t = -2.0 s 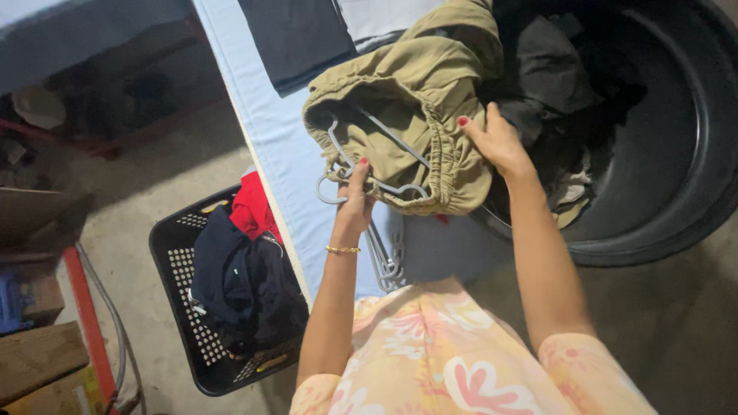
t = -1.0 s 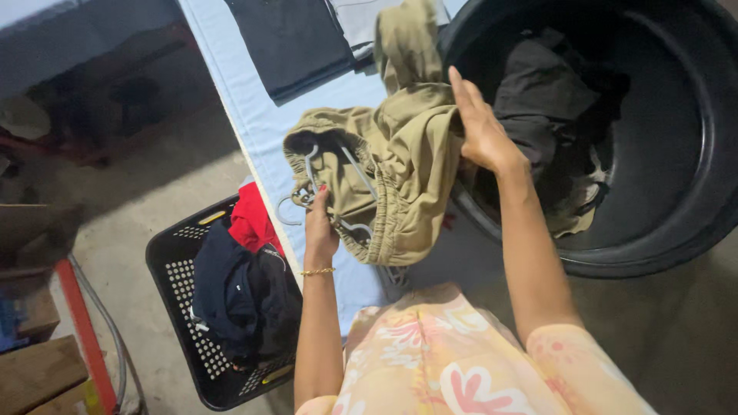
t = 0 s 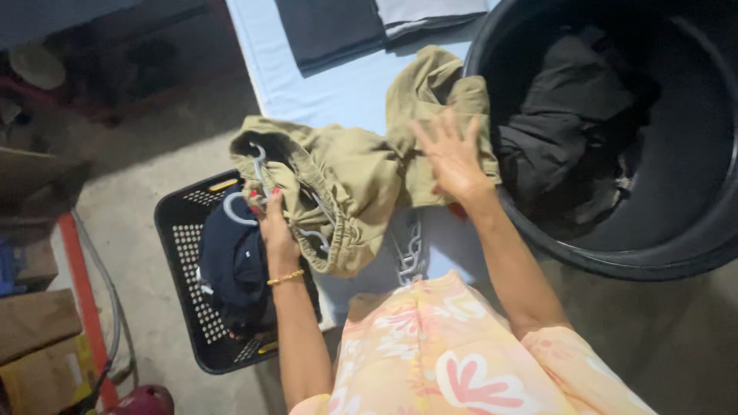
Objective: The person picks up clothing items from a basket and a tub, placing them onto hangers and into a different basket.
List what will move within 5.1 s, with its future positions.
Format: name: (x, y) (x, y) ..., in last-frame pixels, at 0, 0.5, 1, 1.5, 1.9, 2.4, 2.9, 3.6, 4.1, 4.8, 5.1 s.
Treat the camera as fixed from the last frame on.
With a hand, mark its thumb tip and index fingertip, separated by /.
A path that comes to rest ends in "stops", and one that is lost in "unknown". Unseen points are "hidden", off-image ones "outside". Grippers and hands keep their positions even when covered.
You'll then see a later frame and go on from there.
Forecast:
khaki trousers: (369, 173) (344, 165) (379, 162) (349, 165) (287, 145) (262, 238) (276, 231) (283, 237) (282, 235) (303, 233) (303, 236)
gray plastic hanger: (288, 198) (255, 214) (290, 218) (289, 212) (230, 208) (275, 211) (329, 214) (344, 225) (345, 238) (330, 225) (338, 229)
left hand: (276, 197)/(278, 189) (243, 208)/(256, 189) (280, 213)/(286, 203) (277, 203)/(284, 193) (220, 205)/(231, 198) (290, 214)/(293, 211) (325, 221)/(328, 200) (325, 242)/(331, 237) (331, 249)/(338, 245) (307, 235)/(311, 212) (300, 251)/(299, 215)
right hand: (436, 184)/(412, 117) (415, 115)/(411, 104) (409, 148)/(431, 107) (394, 109)/(395, 98) (316, 119)/(306, 104) (328, 223)/(319, 207) (335, 228)/(334, 216) (315, 206)/(325, 161) (318, 198)/(310, 173) (372, 171)/(371, 160) (363, 175)/(350, 159)

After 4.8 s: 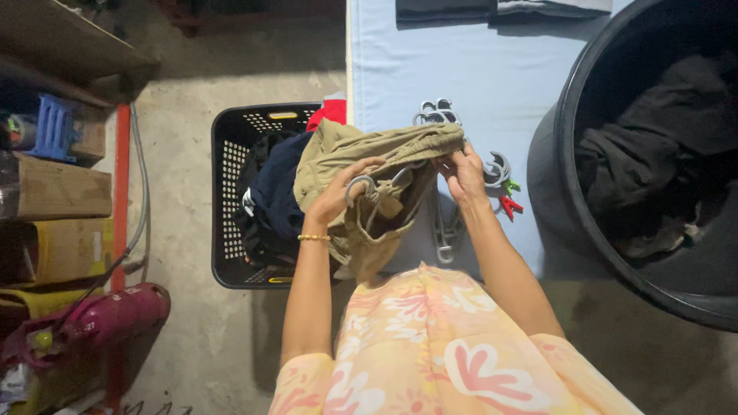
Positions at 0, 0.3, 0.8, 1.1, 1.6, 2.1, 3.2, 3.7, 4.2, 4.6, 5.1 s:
khaki trousers: (363, 184) (366, 186) (353, 184) (343, 176) (344, 178) (346, 182) (356, 181) (355, 181) (355, 181) (347, 182) (348, 177)
gray plastic hanger: (392, 184) (397, 191) (435, 197) (428, 130) (469, 171) (447, 190) (447, 177) (444, 182) (443, 189) (443, 191) (483, 100)
left hand: (371, 186)/(381, 165) (360, 199)/(369, 164) (412, 166)/(415, 150) (393, 174)/(363, 149) (356, 193)/(363, 170) (413, 175)/(408, 161) (409, 161)/(407, 151) (392, 154)/(389, 148) (406, 161)/(403, 157) (375, 145)/(370, 151) (377, 177)/(351, 148)
right hand: (449, 145)/(451, 134) (442, 145)/(433, 125) (461, 158)/(449, 150) (508, 126)/(503, 119) (551, 133)/(545, 126) (532, 144)/(524, 134) (523, 145)/(515, 138) (526, 147)/(516, 140) (511, 157)/(499, 150) (500, 163)/(490, 153) (566, 151)/(567, 140)

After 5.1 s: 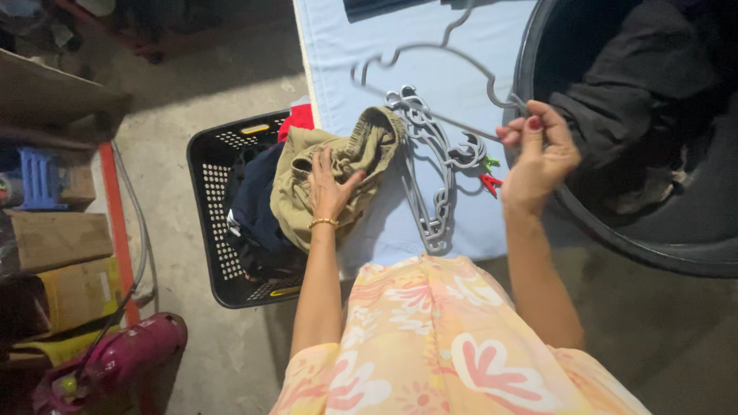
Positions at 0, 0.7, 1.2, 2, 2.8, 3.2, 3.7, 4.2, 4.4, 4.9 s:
khaki trousers: (326, 179) (287, 167) (312, 194) (312, 200) stops
gray plastic hanger: (438, 78) (428, 155) (427, 167) hidden hidden hidden hidden hidden hidden hidden
bunch of gray plastic hangers: (429, 167) (429, 167) (434, 169) (430, 148) (434, 163) (443, 148) (449, 158) (541, 160) stops
dark gray trousers: (632, 86) (632, 86) (632, 86) (632, 86) (632, 86) (632, 86) (632, 86) (632, 86) (632, 86) outside
left hand: (357, 174)/(326, 150) (236, 189)/(220, 192) (305, 198)/(270, 192) (442, 196)/(410, 140) (451, 185)/(452, 165) (470, 174)/(455, 168) (432, 165)/(405, 140) (511, 126)/(514, 92) (589, 128)/(625, 99) (563, 150)/(583, 131)
right hand: (530, 115)/(529, 104) (462, 194)/(460, 193) (437, 185)/(462, 182) (434, 193)/(450, 168) (437, 195)/(432, 191) (419, 200)/(449, 178) (450, 184)/(458, 172) (494, 179)/(501, 181) (602, 156)/(613, 150) (692, 102)/(688, 108)

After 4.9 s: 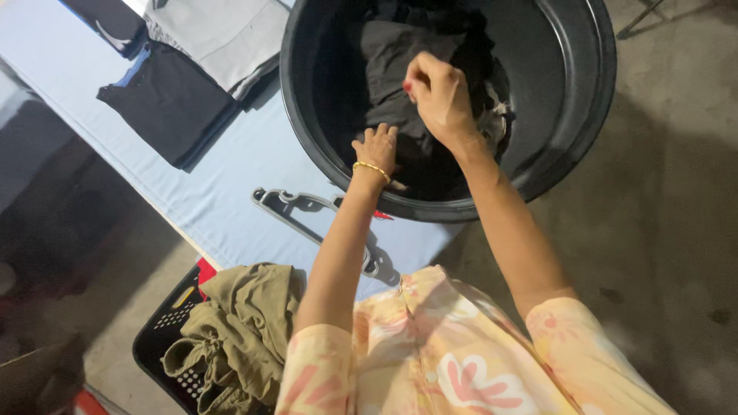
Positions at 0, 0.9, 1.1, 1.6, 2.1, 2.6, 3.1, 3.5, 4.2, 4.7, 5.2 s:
dark gray trousers: (404, 86) (311, 94) (290, 143) (283, 153) (212, 185) (283, 183) (274, 159) (313, 188) (286, 203) (226, 218) (138, 336)
gray plastic hanger: hidden hidden (260, 148) (236, 164) (132, 168) (213, 195) (195, 225) (216, 234) (196, 235) (90, 323) outside
left hand: (397, 148)/(397, 125) (307, 180)/(282, 149) (281, 187)/(278, 174) (257, 211)/(250, 194) (178, 256)/(171, 247) (257, 239)/(251, 225) (243, 270)/(276, 230) (273, 239)/(272, 220) (269, 253)/(258, 229) (216, 328)/(183, 320) outside
right hand: (413, 82)/(415, 87) (313, 200)/(304, 134) (323, 237)/(302, 201) (381, 208)/(353, 173) (350, 206)/(335, 177) (355, 154)/(335, 146) (254, 290)/(228, 286) (365, 227)/(308, 178) (316, 236)/(255, 203) (255, 159)/(261, 135) (195, 258)/(182, 260)

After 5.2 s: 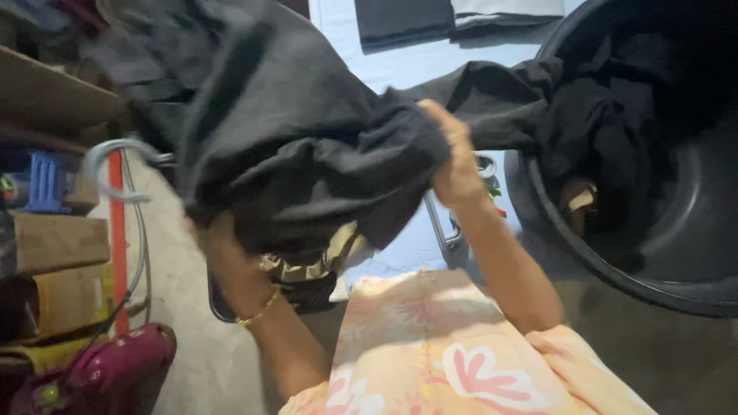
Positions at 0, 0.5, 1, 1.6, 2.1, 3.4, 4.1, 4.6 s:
dark gray trousers: (294, 144) (273, 154) (304, 162) (338, 209) (332, 198) (328, 190) (334, 190) (327, 193)
gray plastic hanger: (138, 161) (175, 186) (284, 182) (375, 179) (364, 165) (401, 171) (365, 194) (353, 183)
left hand: (235, 206)/(211, 184) (234, 249)/(193, 229) (259, 218)/(236, 186) (314, 193)/(331, 163) (353, 220)/(364, 213) (341, 205)/(328, 204) (381, 173)/(382, 171) (380, 171)/(371, 173)
right hand: (420, 130)/(406, 121) (384, 187)/(357, 152) (351, 277)/(333, 268) (399, 195)/(405, 189) (402, 181)/(405, 173) (455, 176)/(450, 179) (435, 202)/(434, 212) (407, 204)/(408, 209)

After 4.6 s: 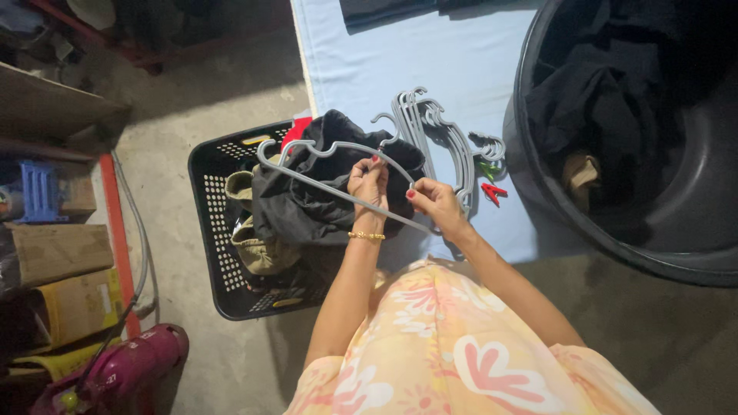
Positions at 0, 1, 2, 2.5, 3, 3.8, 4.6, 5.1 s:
dark gray trousers: (326, 187) (326, 192) (327, 195) (330, 192) (339, 192) (298, 195) (265, 247) (258, 241)
gray plastic hanger: (352, 175) (410, 138) (401, 163) (394, 183) (437, 156) (430, 163) stops
left hand: (379, 160)/(369, 163) (375, 148)/(367, 151) (368, 151)/(366, 146) (382, 162)/(383, 153) (342, 179)/(338, 176) (329, 238)/(313, 218) (314, 246)/(304, 234) (314, 251)/(299, 236)
right hand: (409, 193)/(410, 198) (419, 186)/(432, 205) (431, 193)/(442, 213) (447, 203)/(455, 218) (465, 181)/(468, 191) (361, 216)/(350, 186) (314, 236)/(288, 219) (325, 242)/(305, 215)

